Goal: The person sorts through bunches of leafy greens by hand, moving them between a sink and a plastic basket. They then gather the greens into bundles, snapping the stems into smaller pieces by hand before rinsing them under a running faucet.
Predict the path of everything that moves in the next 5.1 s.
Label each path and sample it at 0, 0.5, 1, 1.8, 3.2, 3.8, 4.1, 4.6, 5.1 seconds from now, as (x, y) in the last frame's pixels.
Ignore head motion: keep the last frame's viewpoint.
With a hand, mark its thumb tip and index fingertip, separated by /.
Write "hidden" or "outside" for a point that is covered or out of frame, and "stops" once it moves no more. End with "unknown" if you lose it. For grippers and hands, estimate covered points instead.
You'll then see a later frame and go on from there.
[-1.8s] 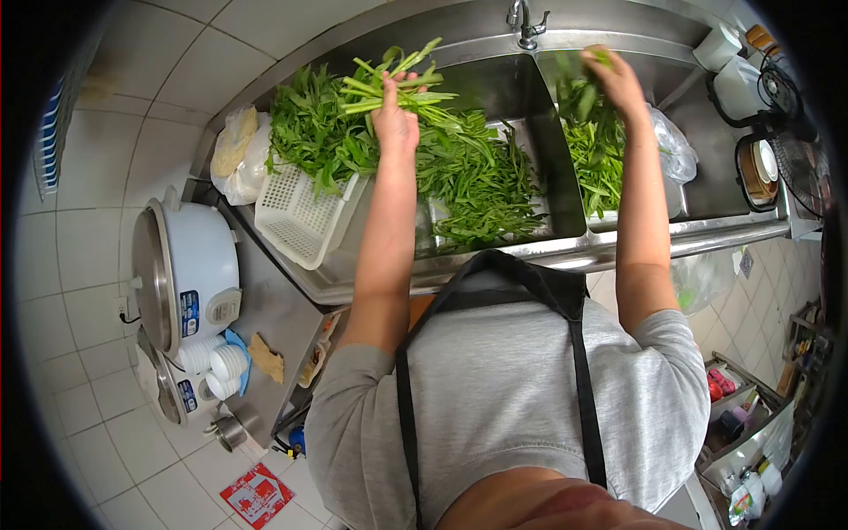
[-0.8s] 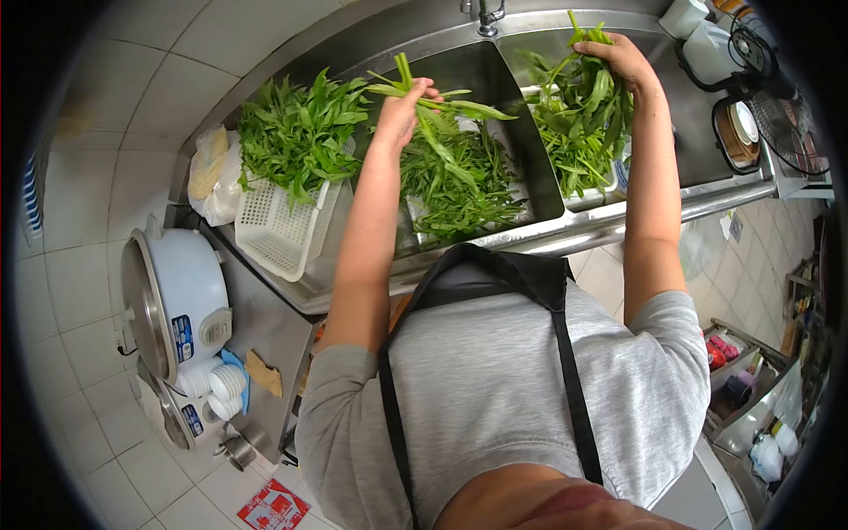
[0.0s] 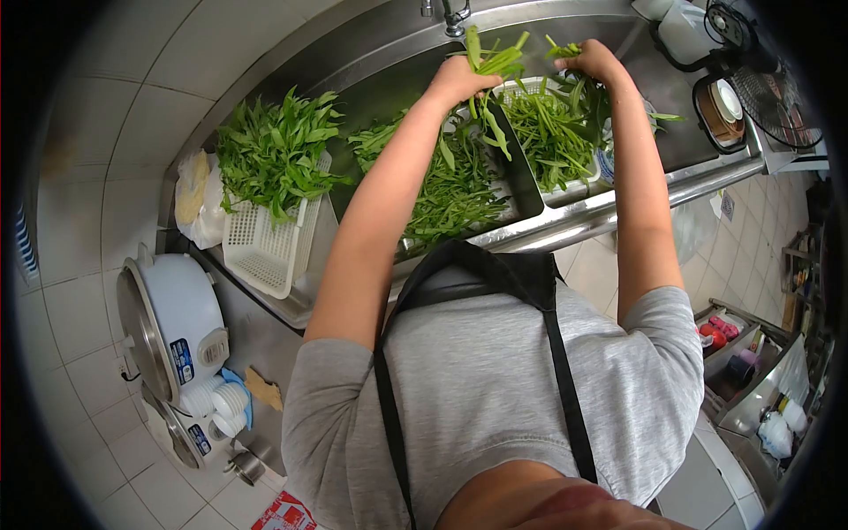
bunch of leafy green tops: (587, 90) (588, 104) (605, 105) (594, 93) (697, 108) (553, 119) (552, 102) (485, 140) (443, 143)
bunch of water spinach stalks: (489, 73) (517, 62) (531, 65) (520, 68) (529, 77) (497, 74) (413, 94) (374, 101) (370, 115)
left hand: (503, 78)/(493, 72) (544, 60)/(537, 60) (553, 54)/(548, 60) (539, 60)/(538, 59) (556, 63)/(541, 70) (500, 48)/(506, 49) (416, 64)/(431, 64) (378, 82)/(375, 75) (359, 92)/(364, 93)
right hand: (554, 63)/(569, 56) (558, 73)/(559, 64) (579, 71)/(583, 59) (600, 46)/(597, 47) (722, 78)/(719, 75) (519, 82)/(525, 74) (526, 69)/(539, 72) (443, 111)/(442, 100) (394, 113)/(402, 102)

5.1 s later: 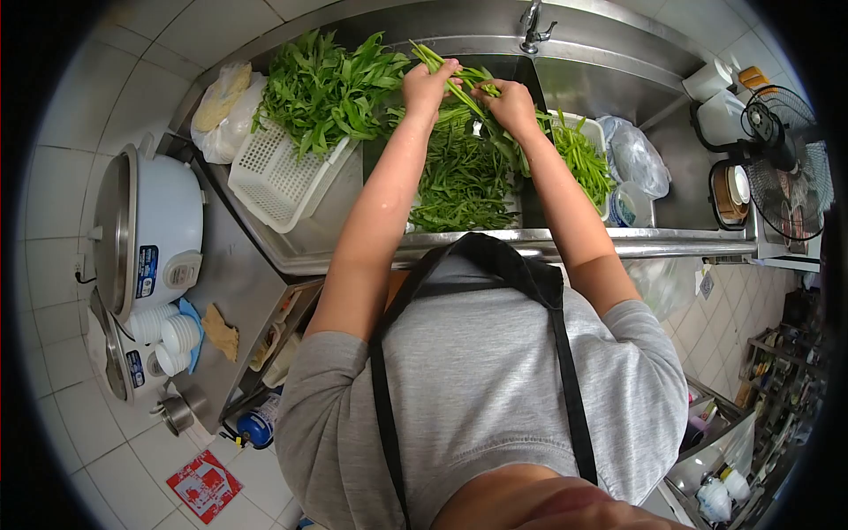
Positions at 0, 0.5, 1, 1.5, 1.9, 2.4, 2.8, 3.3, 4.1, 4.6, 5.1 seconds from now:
bunch of leafy green tops: (505, 132) (490, 129) (551, 114) (486, 126) (485, 127) (488, 134) (509, 145) (638, 130) (667, 147) (622, 152) (640, 186)
bunch of water spinach stalks: (452, 82) (461, 88) (398, 79) (444, 74) (449, 82) (455, 74) (494, 76) (561, 70) hidden hidden hidden
left hand: (455, 57)/(454, 62) (460, 76)/(460, 76) (386, 63)/(391, 62) (439, 62)/(445, 62) (441, 69)/(449, 68) (432, 69)/(446, 65) (471, 63)/(490, 63) (534, 44)/(548, 50) (616, 108)/(614, 107) (479, 180)/(476, 184) (498, 148)/(489, 143)
right hand: (474, 90)/(481, 84) (494, 86)/(494, 91) (581, 78)/(575, 76) (457, 95)/(461, 87) (462, 94)/(462, 92) (480, 92)/(474, 93) (490, 100)/(492, 94) (664, 109)/(660, 106) (679, 125)/(677, 122) (645, 122)/(644, 123) (671, 173)/(673, 173)

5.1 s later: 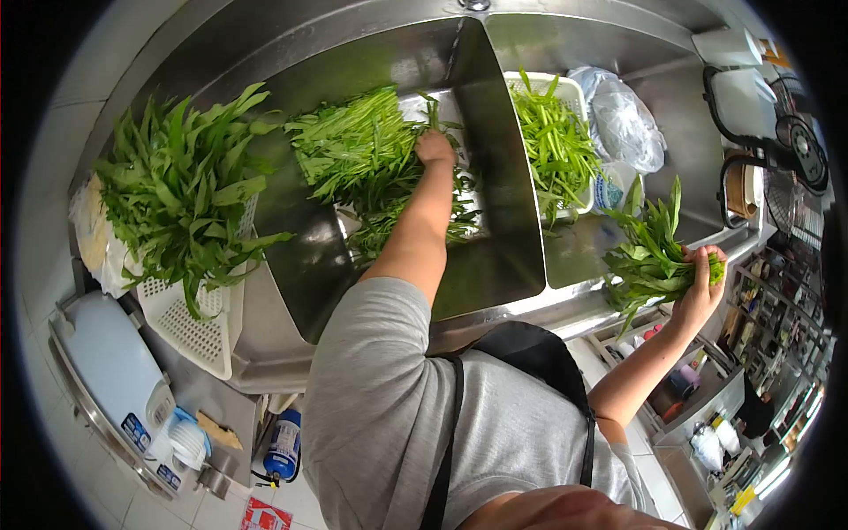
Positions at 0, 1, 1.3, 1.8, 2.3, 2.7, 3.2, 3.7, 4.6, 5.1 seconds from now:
bunch of leafy green tops: (656, 254) (507, 222) (482, 207) (477, 209) (588, 171) (594, 195) (501, 213) (493, 211) (649, 183) (658, 178)
small bunch of water spinach stalks: hidden (332, 165) (318, 181) (343, 167) (323, 176) (342, 172) (345, 180) (360, 156) (289, 153) (506, 89)
left hand: (443, 137)/(431, 131) (353, 166)/(349, 150) (320, 177)/(325, 163) (327, 160)/(329, 142) (286, 174)/(292, 159) (314, 151)/(328, 147) (343, 146)/(349, 146) (384, 138)/(384, 137) (265, 138)/(277, 122) (540, 85)/(532, 72)
right hand: (703, 248)/(705, 245) (451, 205)/(447, 178) (407, 188)/(403, 165) (443, 151)/(441, 142) (673, 103)/(655, 87) (535, 152)/(537, 117) (447, 169)/(450, 148) (441, 169)/(439, 145) (704, 120)/(694, 106) (595, 151)/(599, 125)

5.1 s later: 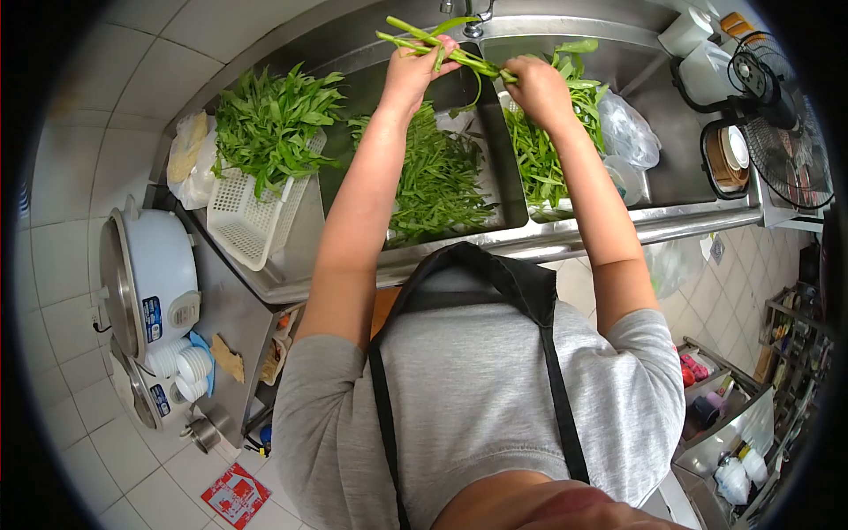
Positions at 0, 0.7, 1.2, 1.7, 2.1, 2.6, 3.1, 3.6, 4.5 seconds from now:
bunch of leafy green tops: (563, 90) (644, 132) (649, 176) (651, 208) (658, 212) (614, 170) (496, 120) (465, 126) (472, 115)
thick bunch of water spinach stalks: hidden hidden hidden hidden (439, 211) (429, 174) (382, 114) (382, 113) (377, 102)
left hand: (448, 40)/(450, 39) (528, 104)/(521, 74) (437, 204)/(441, 201) (468, 216)/(471, 195) (460, 223)/(462, 221) (445, 154)/(447, 149) (367, 93)/(366, 85) (371, 91)/(372, 86) (349, 84)/(353, 78)
right hand: (511, 80)/(509, 65) (680, 103)/(677, 99) (703, 162)/(697, 157) (714, 204)/(709, 199) (719, 216)/(715, 208) (664, 137)/(660, 133) (449, 92)/(448, 80) (423, 90)/(423, 86) (423, 111)/(416, 99)

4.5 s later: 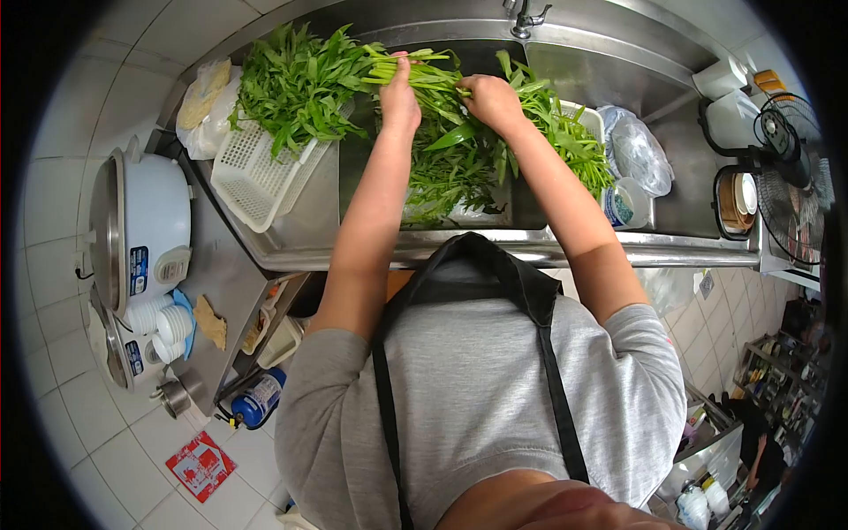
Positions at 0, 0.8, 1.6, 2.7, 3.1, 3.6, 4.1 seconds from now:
bunch of leafy green tops: (514, 113) (541, 95) (500, 135) (460, 140) (495, 132) (658, 154) (659, 169)
thick bunch of water spinach stalks: (424, 79) (407, 70) (405, 60) (418, 77) (434, 65) (427, 28) (577, 64)
left hand: (401, 55)/(405, 50) (371, 53)/(377, 47) (375, 35)/(376, 31) (386, 46)/(403, 46) (401, 40)/(423, 37) (386, 4)/outside (568, 13)/(568, 2)
right hand: (467, 98)/(461, 85) (570, 45)/(566, 42) (461, 109)/(453, 91) (442, 98)/(448, 91) (521, 81)/(518, 80) (706, 130)/(700, 123) (666, 129)/(669, 117)

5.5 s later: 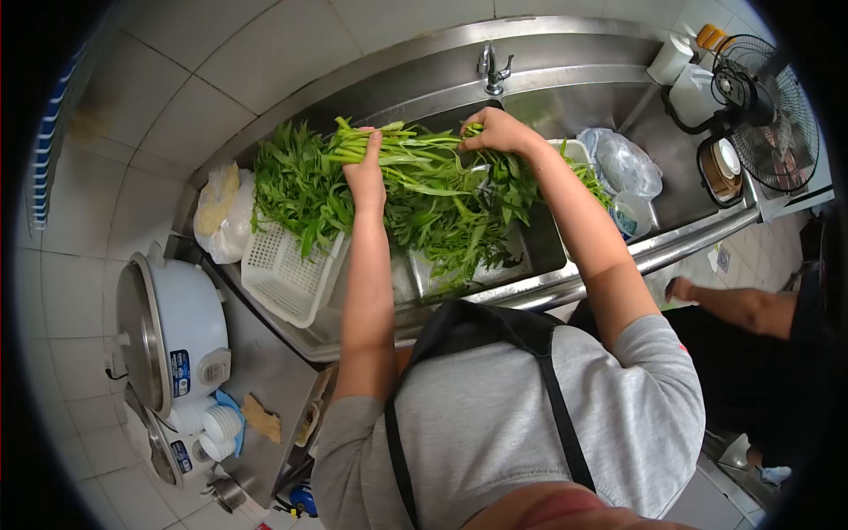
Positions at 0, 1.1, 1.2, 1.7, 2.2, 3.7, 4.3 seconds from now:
bunch of leafy green tops: (507, 172) (482, 182) (480, 181) (482, 183) (520, 168) (483, 176) (492, 160)
thick bunch of water spinach stalks: (400, 151) (409, 153) (408, 153) (409, 155) (386, 155) (396, 125) (370, 129)
left hand: (375, 131)/(369, 128) (397, 125)/(391, 123) (396, 124)/(391, 123) (398, 131)/(390, 129) (365, 133)/(358, 133) (365, 112)/(361, 111) (333, 128)/(334, 126)
right hand: (464, 146)/(464, 137) (446, 150)/(445, 146) (447, 151)/(447, 148) (451, 150)/(450, 147) (520, 113)/(515, 113) (456, 144)/(454, 136) (513, 113)/(508, 114)

